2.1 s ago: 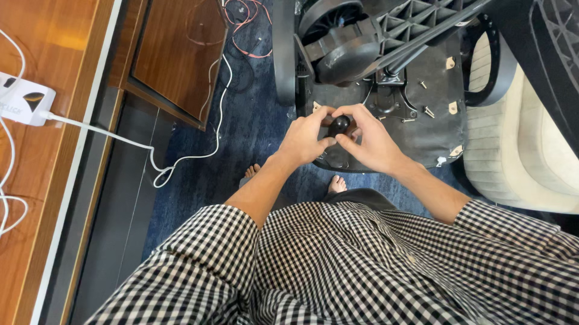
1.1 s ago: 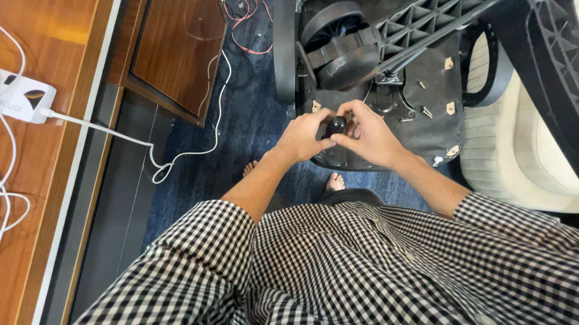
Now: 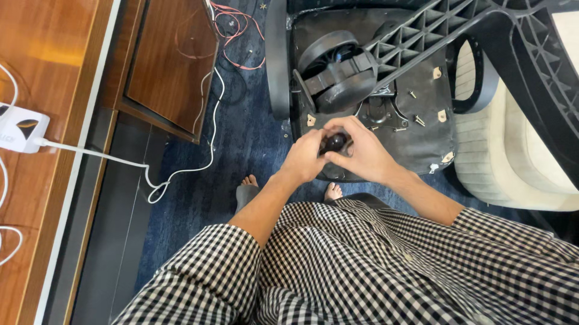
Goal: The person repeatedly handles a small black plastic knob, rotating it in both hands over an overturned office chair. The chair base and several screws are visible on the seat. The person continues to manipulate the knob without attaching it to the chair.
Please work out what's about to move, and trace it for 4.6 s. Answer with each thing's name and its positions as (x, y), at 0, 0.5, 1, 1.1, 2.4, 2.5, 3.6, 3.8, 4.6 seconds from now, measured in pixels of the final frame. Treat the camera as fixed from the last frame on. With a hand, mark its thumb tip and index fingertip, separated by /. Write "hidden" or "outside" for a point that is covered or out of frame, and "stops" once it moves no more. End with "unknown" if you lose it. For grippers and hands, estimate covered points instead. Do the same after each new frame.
left hand: (331, 154)/(328, 133) (331, 155)/(324, 138) (328, 158)/(326, 141) (331, 156)/(327, 138) (330, 157)/(331, 136) (332, 164)/(326, 144) (330, 157)/(326, 129) (328, 162)/(325, 141) (334, 166)/(331, 142)
right hand: (330, 157)/(329, 128) (330, 154)/(328, 131) (328, 156)/(332, 131) (330, 156)/(328, 134) (336, 158)/(332, 135) (330, 160)/(336, 137) (331, 159)/(325, 137) (327, 160)/(332, 139) (330, 163)/(330, 145)

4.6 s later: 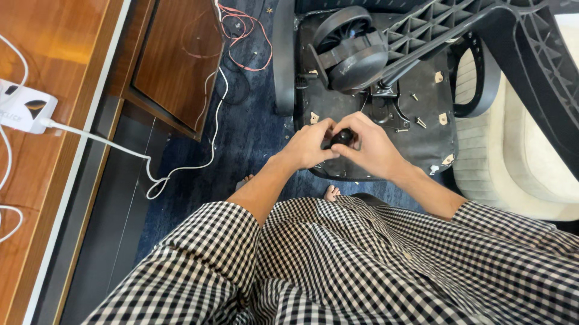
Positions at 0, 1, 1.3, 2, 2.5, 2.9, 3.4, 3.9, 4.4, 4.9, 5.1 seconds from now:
small black knob-shaped handle: (343, 137) (344, 132) (343, 131) (337, 141) (333, 137) (328, 135) (331, 133) (333, 134) (334, 138) (331, 133) (329, 131)
left hand: (338, 155)/(336, 131) (339, 150)/(334, 129) (330, 147)/(329, 122) (330, 153)/(326, 139) (329, 152)/(327, 137) (330, 152)/(329, 136) (330, 150)/(330, 133) (329, 152)/(322, 132) (333, 155)/(323, 134) (331, 146)/(321, 125) (333, 148)/(322, 129)
right hand: (335, 150)/(336, 132) (336, 141)/(344, 121) (339, 144)/(337, 124) (330, 152)/(338, 130) (331, 150)/(334, 128) (329, 149)/(332, 126) (332, 147)/(330, 122) (329, 150)/(330, 125) (328, 153)/(332, 130) (326, 148)/(326, 125) (328, 144)/(324, 122)

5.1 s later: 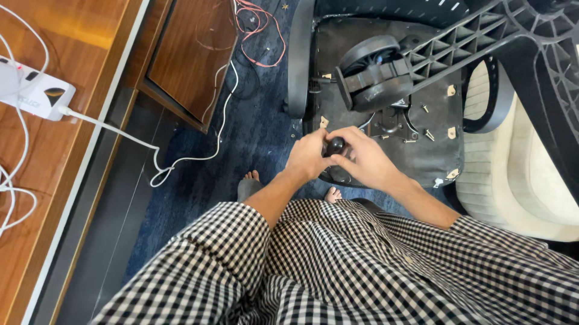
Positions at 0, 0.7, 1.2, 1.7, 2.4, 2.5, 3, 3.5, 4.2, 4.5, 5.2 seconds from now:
small black knob-shaped handle: (335, 145) (341, 150) (333, 147) (341, 143) (345, 135) (343, 132) (346, 143) (350, 144) (354, 149) (351, 148) (348, 147)
left hand: (336, 162)/(327, 142) (335, 164)/(330, 147) (331, 159)/(331, 139) (335, 159)/(335, 138) (340, 152)/(339, 132) (339, 147)/(341, 125) (341, 156)/(346, 130) (339, 154)/(348, 134) (346, 158)/(354, 137) (340, 158)/(357, 124) (340, 159)/(342, 139)
right hand: (333, 160)/(331, 138) (333, 159)/(340, 143) (328, 161)/(332, 135) (339, 157)/(338, 134) (339, 150)/(341, 131) (345, 145)/(338, 124) (343, 156)/(340, 138) (350, 157)/(350, 136) (344, 158)/(357, 142) (345, 161)/(348, 140) (338, 158)/(349, 136)

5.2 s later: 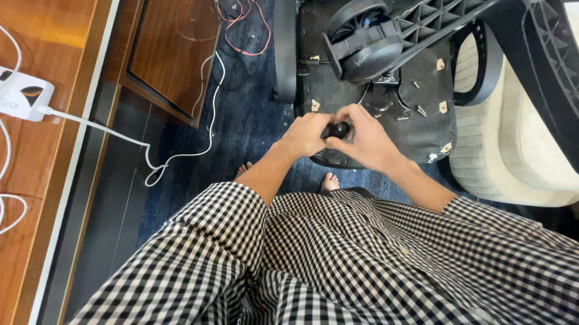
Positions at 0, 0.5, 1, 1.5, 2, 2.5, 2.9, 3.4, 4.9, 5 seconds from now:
right hand: (330, 141)/(339, 118) (337, 136)/(338, 115) (335, 142)/(332, 122) (336, 141)/(334, 122) (337, 135)/(346, 118) (335, 140)/(350, 124) (336, 141)/(346, 125) (332, 140)/(341, 122) (335, 136)/(338, 110) (338, 137)/(334, 118)

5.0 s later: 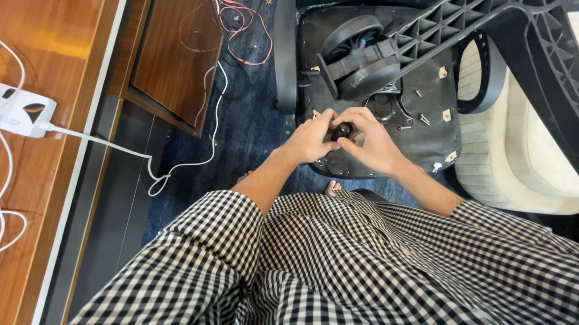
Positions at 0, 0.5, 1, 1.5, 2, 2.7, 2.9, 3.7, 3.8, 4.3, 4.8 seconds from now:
left hand: (340, 147)/(336, 122) (337, 152)/(335, 130) (339, 157)/(336, 137) (339, 152)/(335, 133) (337, 152)/(333, 126) (337, 149)/(337, 122) (337, 151)/(331, 131) (335, 152)/(333, 134) (335, 151)/(335, 131) (339, 148)/(341, 123) (338, 148)/(343, 119)

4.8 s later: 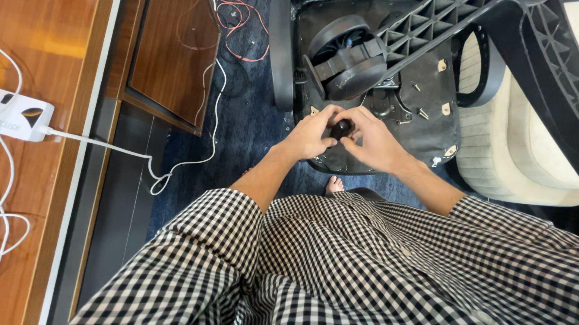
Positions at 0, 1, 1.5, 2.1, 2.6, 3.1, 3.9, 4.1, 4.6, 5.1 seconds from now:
left hand: (336, 144)/(341, 115) (335, 142)/(337, 125) (341, 151)/(336, 131) (336, 144)/(333, 123) (337, 146)/(335, 125) (339, 148)/(337, 127) (336, 146)/(337, 126) (338, 144)/(341, 120) (339, 144)/(343, 118) (337, 144)/(341, 124)
right hand: (341, 142)/(336, 120) (342, 142)/(334, 120) (334, 146)/(348, 128) (334, 145)/(340, 113) (340, 141)/(336, 117) (335, 142)/(341, 125) (335, 143)/(336, 119) (335, 140)/(345, 123) stops

